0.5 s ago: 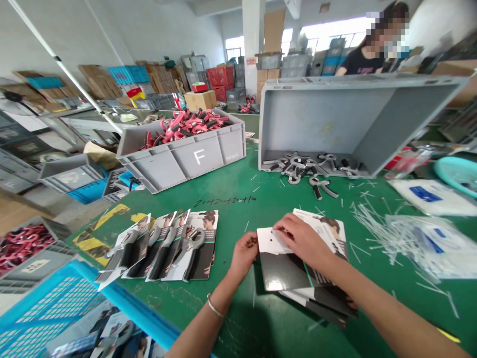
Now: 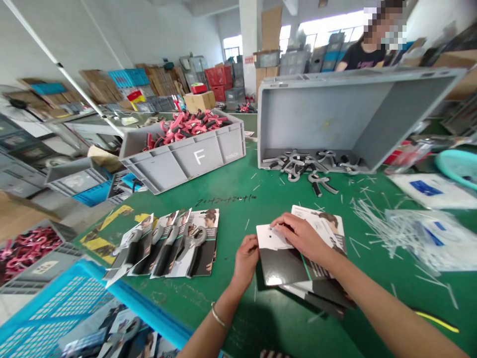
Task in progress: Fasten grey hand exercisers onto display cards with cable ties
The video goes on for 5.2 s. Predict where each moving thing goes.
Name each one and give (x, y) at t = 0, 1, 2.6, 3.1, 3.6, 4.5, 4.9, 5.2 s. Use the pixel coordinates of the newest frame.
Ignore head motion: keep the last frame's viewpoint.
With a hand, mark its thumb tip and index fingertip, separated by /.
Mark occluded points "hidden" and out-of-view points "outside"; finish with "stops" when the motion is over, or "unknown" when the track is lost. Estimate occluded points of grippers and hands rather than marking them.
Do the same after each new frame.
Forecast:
printed display card: (287, 256) (287, 254) (290, 243) (304, 250) (323, 260) stops
grey hand exerciser: (319, 183) (319, 183) (319, 183) (326, 181) (370, 204) (324, 241) (320, 257) (319, 258)
white cable tie: (274, 230) (275, 232) (270, 245) (281, 255) (293, 265) hidden hidden hidden
left hand: (264, 248)/(267, 246) (264, 264)/(274, 261) (273, 250)/(267, 239) unknown
right hand: (277, 226)/(272, 229) (277, 228)/(272, 230) (361, 233)/(353, 230) (317, 186)/(320, 183) (427, 221)/(391, 229) (359, 247)/(341, 263) (341, 268)/(335, 263) (325, 255)/(322, 259)

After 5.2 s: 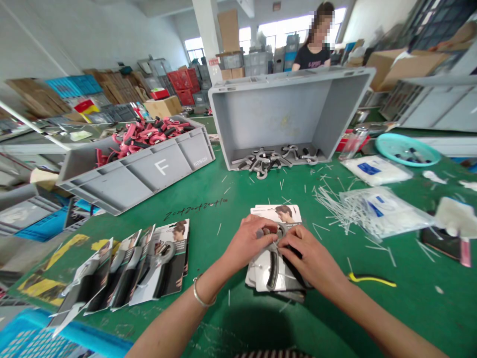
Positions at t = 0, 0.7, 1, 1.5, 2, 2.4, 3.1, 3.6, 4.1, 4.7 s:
grey hand exerciser: (279, 251) (281, 250) (281, 251) (279, 251) (279, 251) (276, 253) (280, 260) (274, 261) (275, 262) (278, 261)
white cable tie: hidden hidden hidden hidden hidden hidden (238, 258) (252, 260) (267, 263) (274, 268)
left hand: (278, 235)/(280, 233) (279, 237)/(280, 238) (279, 237)/(280, 239) (278, 237)/(281, 238) (279, 241)/(281, 242) (272, 230)/(273, 235) (292, 291)/(286, 280) (253, 267)/(251, 264) (270, 269)/(270, 268) (272, 272)/(273, 274)
right hand: (282, 248)/(280, 251) (283, 251)/(283, 259) (282, 249)/(282, 256) (282, 249)/(281, 256) (281, 247)/(281, 254) (282, 241)/(278, 237) (282, 240)/(280, 239) (270, 270)/(275, 274) (272, 266)/(275, 269) (278, 271)/(282, 278)

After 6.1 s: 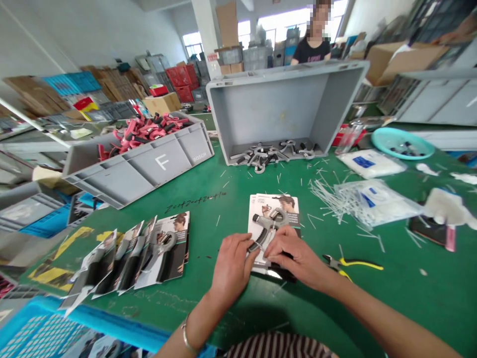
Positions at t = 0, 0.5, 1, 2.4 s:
printed display card: (274, 232) (232, 219) (265, 230) (222, 205)
grey hand exerciser: (271, 229) (228, 217) (262, 226) (224, 203)
yellow-handled cutting pliers: (345, 267) (347, 268) (347, 250) (265, 269)
white cable tie: (258, 245) (214, 236) (243, 231) hidden
left hand: (257, 251)/(257, 244) (206, 241)/(204, 232) (243, 233)/(244, 234) (222, 230)/(225, 225)
right hand: (269, 257)/(270, 265) (329, 260)/(328, 238) (351, 244)/(333, 245) (260, 284)/(255, 259)

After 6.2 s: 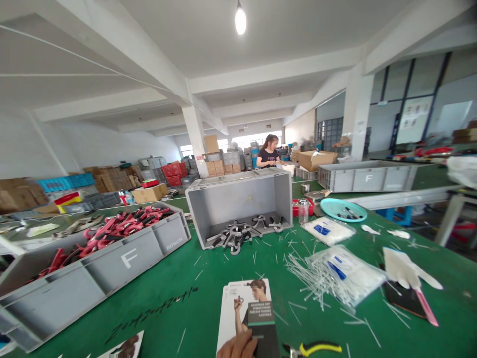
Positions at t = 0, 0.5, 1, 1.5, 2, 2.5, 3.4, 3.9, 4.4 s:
bunch of grey hand exercisers: (242, 232) (242, 232) (242, 232) (242, 232) (242, 232) (241, 234) (249, 234) (242, 259) (238, 274)

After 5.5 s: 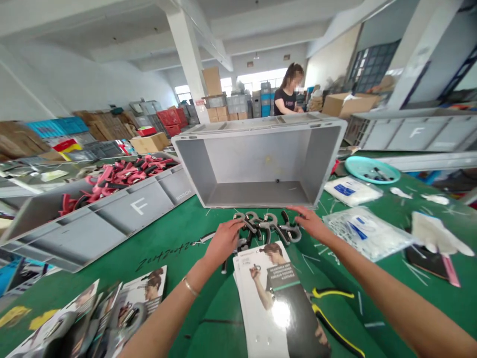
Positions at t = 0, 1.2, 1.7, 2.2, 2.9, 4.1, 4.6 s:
printed display card: (274, 298) hidden (270, 314) (273, 310) (230, 324) (236, 317) (234, 318)
white cable tie: hidden hidden outside (314, 306) (238, 297) (231, 309) (224, 315)
right hand: (296, 219)/(288, 210) (310, 239)/(310, 242) outside (311, 314)/(308, 315) (236, 296)/(239, 292) (234, 300)/(234, 305) (237, 309)/(229, 316)

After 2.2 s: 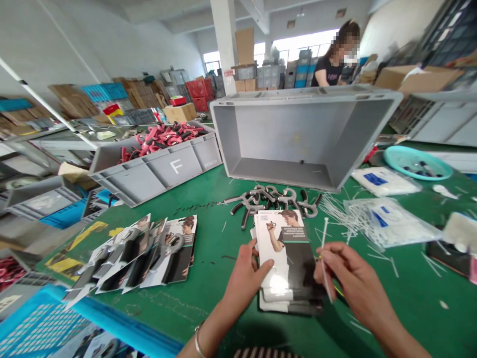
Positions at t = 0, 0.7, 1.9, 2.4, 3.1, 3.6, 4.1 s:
printed display card: (285, 254) (250, 254) (254, 253) (253, 253) (253, 254) (263, 247) (275, 254)
white cable tie: (324, 251) (260, 236) (252, 245) (247, 248) hidden hidden hidden
left hand: (267, 259)/(258, 240) (223, 253)/(231, 251) (245, 261)/(245, 260) (238, 244)/(242, 239) (247, 254)/(247, 249) (246, 263)/(248, 260) (237, 241)/(240, 241)
right hand: (320, 254)/(316, 257) (259, 234)/(261, 234) (255, 240)/(254, 244) (256, 246)/(250, 249) (323, 228)/(317, 227) (328, 209)/(327, 211) (340, 187)/(340, 191)

